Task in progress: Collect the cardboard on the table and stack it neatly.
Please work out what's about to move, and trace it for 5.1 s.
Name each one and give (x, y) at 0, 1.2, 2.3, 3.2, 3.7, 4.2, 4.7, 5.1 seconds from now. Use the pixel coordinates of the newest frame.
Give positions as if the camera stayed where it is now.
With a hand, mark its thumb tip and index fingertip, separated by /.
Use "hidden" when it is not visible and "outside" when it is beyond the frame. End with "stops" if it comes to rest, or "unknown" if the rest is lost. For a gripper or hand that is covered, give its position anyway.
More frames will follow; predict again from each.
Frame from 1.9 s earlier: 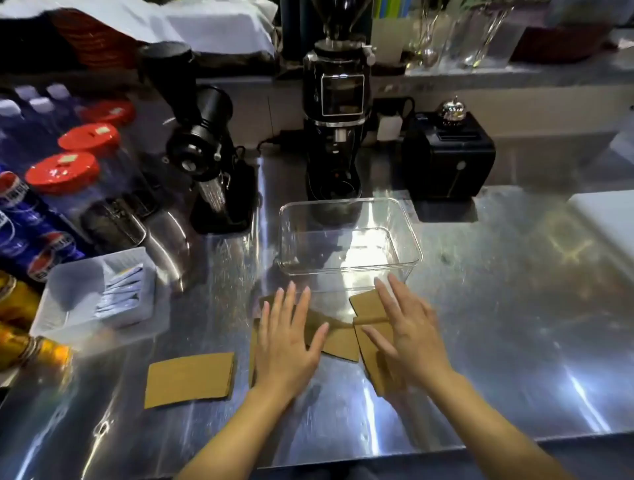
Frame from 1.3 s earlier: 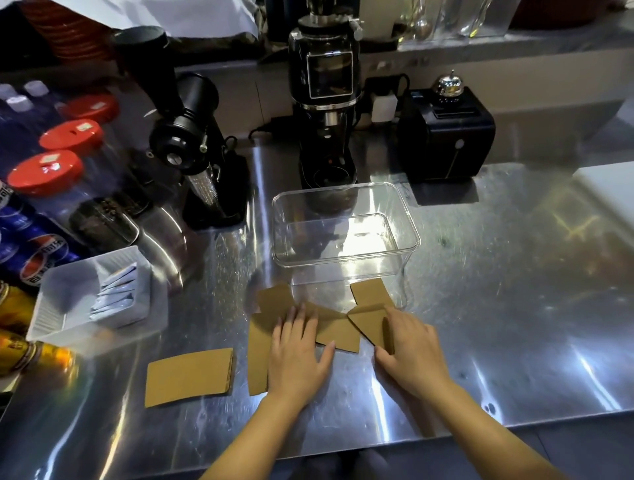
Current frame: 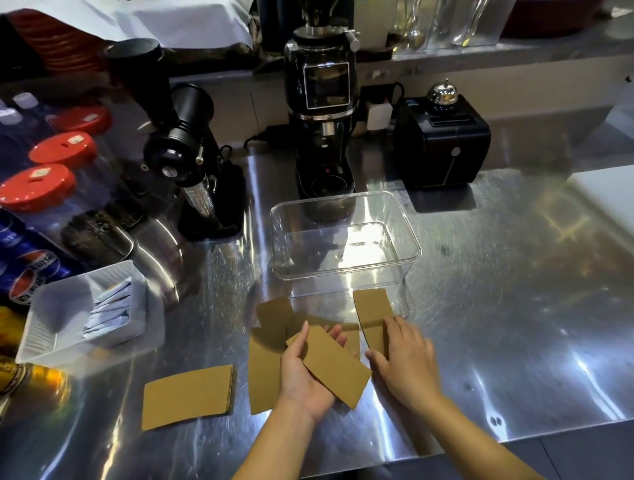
brown cardboard sleeve bundle: (334, 365) (310, 347) (279, 357) (241, 350) (213, 362) (211, 364) (236, 352) (223, 368)
brown cardboard sleeve: (374, 317) (319, 340) hidden hidden hidden hidden hidden hidden
brown cardboard sleeve: (342, 336) hidden (306, 327) hidden hidden hidden hidden hidden
brown cardboard sleeve: (265, 371) (265, 371) (265, 371) (265, 371) (240, 352) (250, 347) (217, 344) hidden
left hand: (316, 320)/(337, 325) (313, 309)/(329, 308) (263, 310)/(293, 312) (226, 310)/(230, 313) (187, 324)/(196, 324) (188, 326)/(196, 329) (216, 319)/(234, 308) (199, 329)/(205, 327)
right hand: (369, 342)/(385, 313) (326, 368)/(323, 340) (306, 349)/(314, 326) (297, 343)/(301, 335) (246, 408)/(277, 376) (280, 363)/(286, 337) (248, 368)/(248, 341) (258, 344)/(264, 335)

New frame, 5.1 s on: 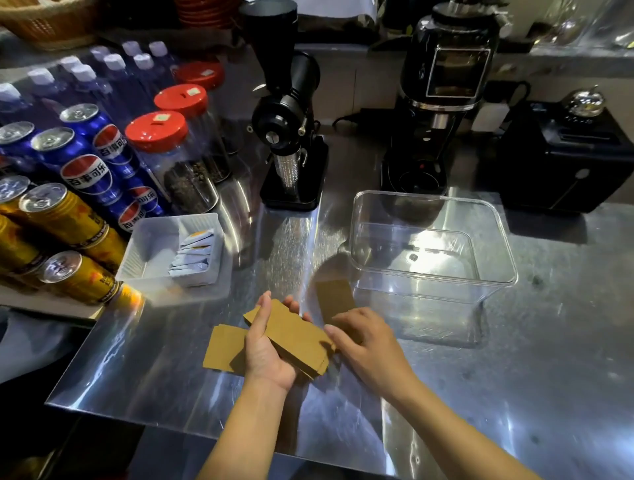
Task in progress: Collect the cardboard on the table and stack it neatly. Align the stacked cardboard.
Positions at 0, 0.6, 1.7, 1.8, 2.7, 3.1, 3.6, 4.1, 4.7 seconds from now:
brown cardboard sleeve bundle: (290, 339) (277, 339) (336, 360) (340, 376) (378, 335) (380, 336) (379, 331) (372, 326) (272, 325)
left hand: (273, 296)/(277, 295) (248, 297)/(265, 304) (358, 346)/(328, 280) (370, 354)/(342, 276) (350, 305)/(359, 321) (360, 311)/(363, 327) (361, 333)/(356, 311) (347, 321)/(340, 305) (247, 316)/(239, 294)
right hand: (324, 326)/(328, 318) (347, 339)/(359, 319) (344, 328)/(351, 306) (346, 329)/(347, 304) (409, 319)/(398, 331) (406, 320)/(399, 328) (389, 335)/(402, 327) (400, 334)/(400, 323) (296, 340)/(305, 339)

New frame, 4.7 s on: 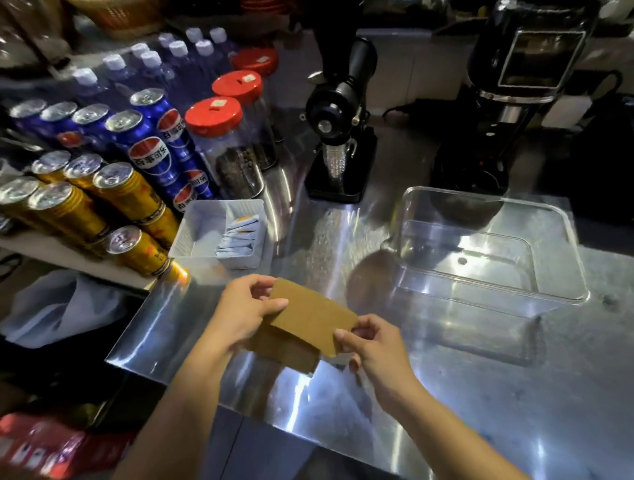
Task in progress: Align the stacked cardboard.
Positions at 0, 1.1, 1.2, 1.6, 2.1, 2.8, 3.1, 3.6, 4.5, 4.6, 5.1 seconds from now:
brown cardboard sleeve bundle: (311, 316) (287, 335) (287, 337) (309, 335) (332, 330) (345, 350) (345, 346) (354, 354) (349, 349) (348, 348) (351, 331)
small stack of cardboard sleeves: (284, 348) (276, 355) (278, 361) hidden hidden hidden hidden hidden hidden hidden hidden
left hand: (287, 303)/(281, 282) (282, 336)/(268, 330) (282, 340)/(275, 336) (299, 343)/(295, 324) (317, 322)/(314, 299) (314, 314)/(325, 333) (317, 310)/(322, 330) (318, 311)/(315, 333) (322, 363)/(318, 332) (321, 361)/(319, 330) (320, 344)/(320, 319)
right hand: (335, 333)/(343, 333) (313, 348)/(325, 343) (314, 349)/(325, 343) (311, 351)/(329, 320) (338, 343)/(353, 306) (376, 318)/(371, 342) (378, 319)/(374, 341) (351, 379)/(367, 345) (374, 375)/(372, 344) (375, 374)/(372, 342) (382, 351)/(384, 323)

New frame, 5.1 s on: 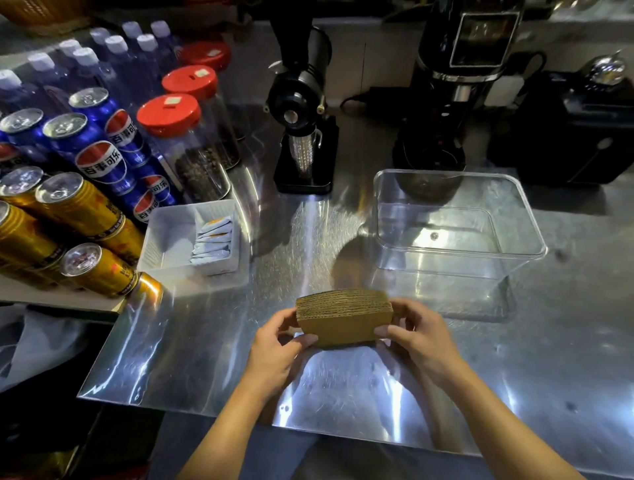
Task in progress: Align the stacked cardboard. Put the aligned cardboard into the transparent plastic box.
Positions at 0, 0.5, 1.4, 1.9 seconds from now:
brown cardboard sleeve bundle: (344, 317) (445, 224) (438, 206) (435, 211)
left hand: (314, 336)/(312, 310) (402, 240)/(399, 214) (415, 207)/(418, 210) (415, 204)/(413, 214)
right hand: (376, 331)/(375, 303) (474, 242)/(477, 223) (459, 210)/(463, 212) (456, 211)/(463, 218)

